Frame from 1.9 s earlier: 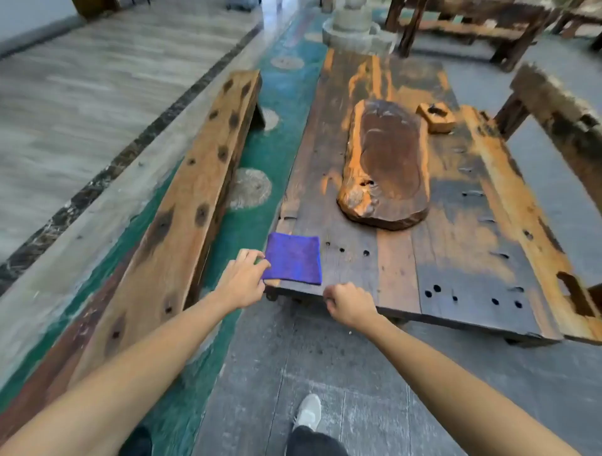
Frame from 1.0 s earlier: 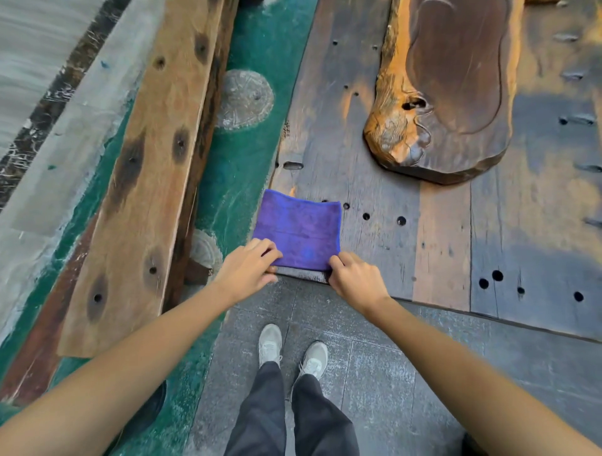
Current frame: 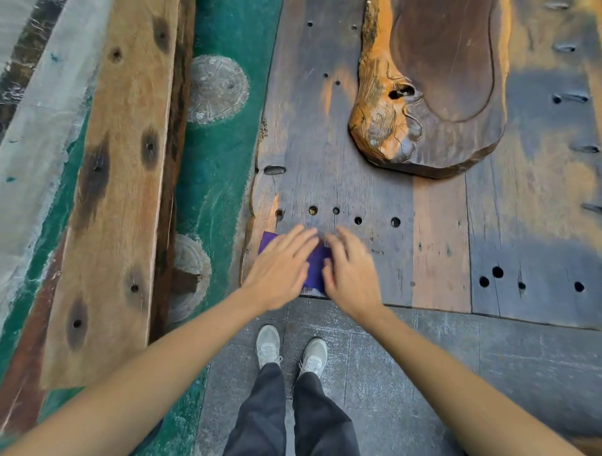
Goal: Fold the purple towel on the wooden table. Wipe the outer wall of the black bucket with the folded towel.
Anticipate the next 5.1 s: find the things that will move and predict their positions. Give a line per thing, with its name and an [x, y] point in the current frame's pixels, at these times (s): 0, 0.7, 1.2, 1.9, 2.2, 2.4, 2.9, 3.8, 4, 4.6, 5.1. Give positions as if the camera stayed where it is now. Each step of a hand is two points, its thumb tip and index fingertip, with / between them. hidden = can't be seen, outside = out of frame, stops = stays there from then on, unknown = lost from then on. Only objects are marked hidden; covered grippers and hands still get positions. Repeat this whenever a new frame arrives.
purple towel: [312, 267] [308, 277] [329, 262] [314, 260] [305, 273] [299, 276] [271, 304] outside outside [149, 422] [153, 408]
left hand: [304, 265]/[310, 238] [284, 298]/[293, 259] [296, 261]/[296, 256] [296, 275]/[306, 269] [299, 265]/[304, 271] [298, 262]/[304, 271] [246, 301]/[260, 303] outside outside [151, 433]/[149, 427] [158, 420]/[164, 419]
right hand: [328, 261]/[330, 237] [346, 304]/[335, 279] [369, 248]/[363, 264] [300, 275]/[303, 254] [321, 232]/[321, 211] [304, 254]/[304, 229] [289, 274]/[281, 284] outside outside [155, 420]/[151, 417] [157, 408]/[154, 404]

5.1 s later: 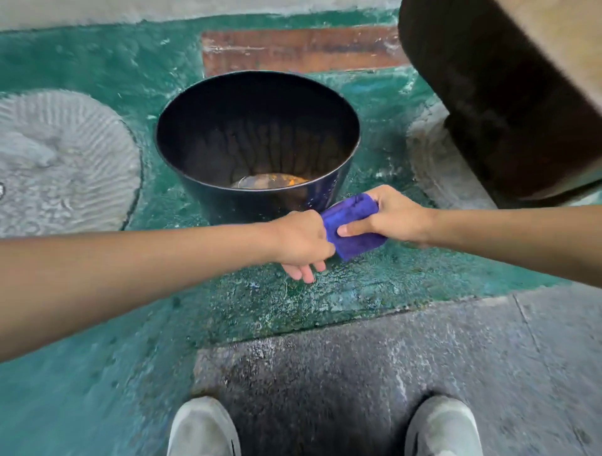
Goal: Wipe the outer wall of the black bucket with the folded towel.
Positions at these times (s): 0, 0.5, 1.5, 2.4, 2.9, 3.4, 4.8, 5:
purple towel: [352, 226] [375, 204] [372, 35] [308, 186] [327, 201] outside [272, 99] [272, 200]
black bucket: [258, 150] [258, 150] [270, 180] [241, 154] [265, 154] [273, 160] [274, 154] [278, 147]
left hand: [329, 247]/[328, 259] [314, 168]/[323, 151] [250, 60]/[270, 54] [203, 25]/[219, 5] [208, 47]/[231, 22] [205, 48]/[238, 18] [223, 31]/[255, 14] [239, 28]/[279, 14]
right hand: [340, 234]/[339, 226] [364, 208]/[361, 197] [356, 44]/[345, 13] [330, 206]/[292, 188] [333, 205]/[305, 192] outside [268, 114]/[258, 83] [289, 233]/[271, 200]

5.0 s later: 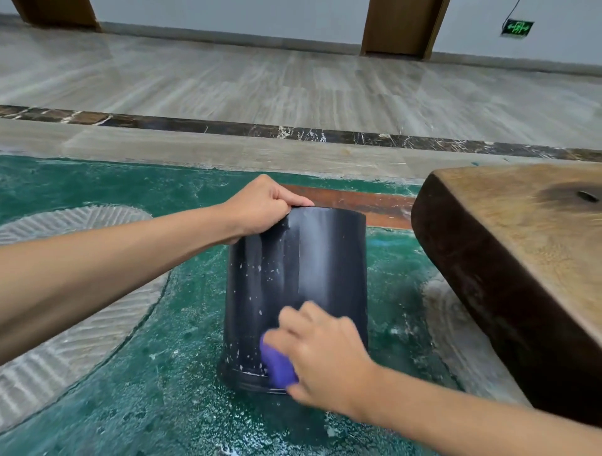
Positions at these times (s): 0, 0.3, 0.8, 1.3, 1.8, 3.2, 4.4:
purple towel: [277, 362] [288, 407] [370, 240] [290, 282] [287, 406] [307, 389] [369, 239]
black bucket: [295, 293] [299, 303] [301, 306] [304, 303] [308, 296] [323, 287] [290, 304]
left hand: [281, 209]/[314, 206] [292, 213]/[317, 207] [264, 219]/[286, 216] [276, 213]/[296, 204] [286, 211]/[308, 208] [296, 216]/[315, 203] [260, 201]/[286, 194]
right hand: [288, 407]/[277, 362] outside/[286, 416] [371, 243]/[351, 228] [290, 296]/[275, 267] [303, 443]/[275, 412] [318, 409]/[300, 377] [362, 232]/[349, 226]

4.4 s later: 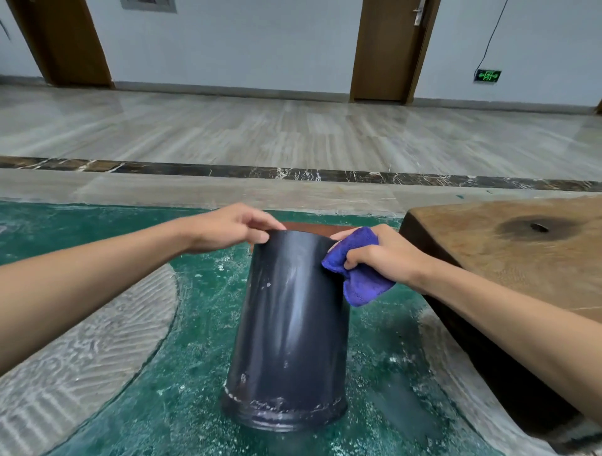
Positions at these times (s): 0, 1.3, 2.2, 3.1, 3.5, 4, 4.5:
purple towel: [357, 269] [312, 427] [348, 347] [330, 260] [366, 370] [368, 234] [328, 340]
black bucket: [292, 329] [295, 318] [297, 306] [335, 316] [318, 306] [339, 323] [345, 308]
left hand: [264, 239]/[286, 232] [273, 237]/[292, 228] [275, 230]/[290, 220] [301, 237]/[315, 230] [286, 236]/[298, 230] [309, 238]/[321, 234] [329, 235]/[338, 231]
right hand: [351, 263]/[340, 259] [305, 444]/[287, 406] [339, 351]/[324, 334] [332, 274]/[315, 247] [386, 432]/[351, 384] [371, 239]/[347, 223] [329, 363]/[314, 345]

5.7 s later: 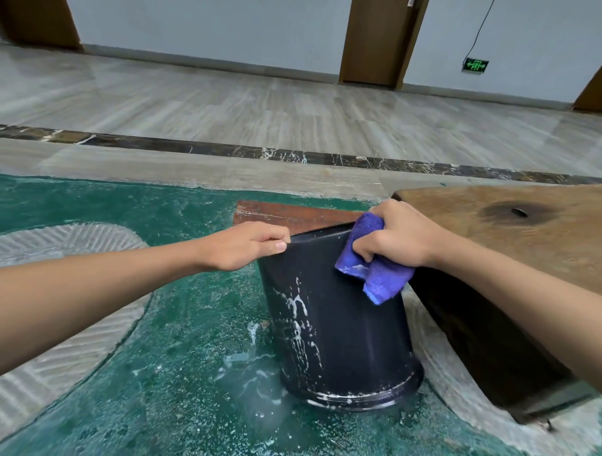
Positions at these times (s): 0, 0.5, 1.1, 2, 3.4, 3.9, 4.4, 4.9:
purple towel: [374, 265] [318, 251] [283, 228] [298, 268] [299, 260] [327, 256] [304, 222] [284, 361]
black bucket: [339, 318] [244, 309] [240, 300] [243, 297] [248, 314] [260, 306] [268, 305] [265, 296]
left hand: [287, 243]/[272, 255] [232, 228]/[222, 242] [234, 214]/[230, 228] [247, 216]/[248, 228] [257, 232]/[283, 231] [226, 229]/[251, 222] [237, 229]/[261, 216] [233, 226]/[250, 214]
right hand: [364, 254]/[383, 248] [309, 244]/[315, 239] [277, 230]/[273, 213] [312, 283]/[281, 257] [294, 251]/[282, 239] [321, 245]/[323, 250] [302, 229]/[287, 210] [287, 375]/[271, 360]

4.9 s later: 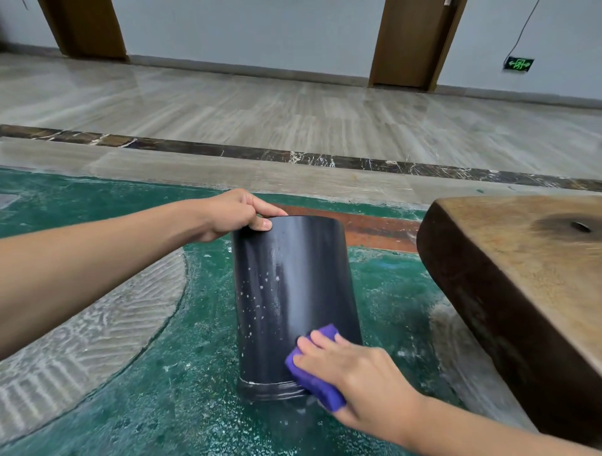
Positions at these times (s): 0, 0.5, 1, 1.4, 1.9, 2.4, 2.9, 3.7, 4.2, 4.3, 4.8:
purple towel: [314, 372] [372, 262] [386, 264] [373, 254] [333, 251] [341, 384] [358, 224] [365, 371] [386, 240] [374, 220] [354, 342]
black bucket: [295, 303] [320, 325] [319, 324] [303, 325] [317, 306] [316, 294] [335, 301] [324, 282] [334, 301] [336, 300] [308, 278]
left hand: [265, 231]/[282, 219] [322, 235]/[338, 223] [292, 231]/[308, 225] [283, 234]/[301, 229] [295, 219]/[310, 209] [308, 212]/[320, 206] [331, 212]/[347, 208] [330, 201]/[338, 196] [335, 210]/[337, 212] [335, 209]/[339, 214] [297, 202]/[301, 201]
right hand: [317, 387]/[301, 371] [364, 250]/[346, 239] [383, 247]/[369, 245] [375, 242]/[360, 244] [329, 264]/[318, 234] [341, 393]/[318, 375] [352, 235]/[340, 207] [372, 401]/[341, 367] [378, 232]/[370, 216] [361, 221]/[356, 203] [354, 365]/[331, 337]

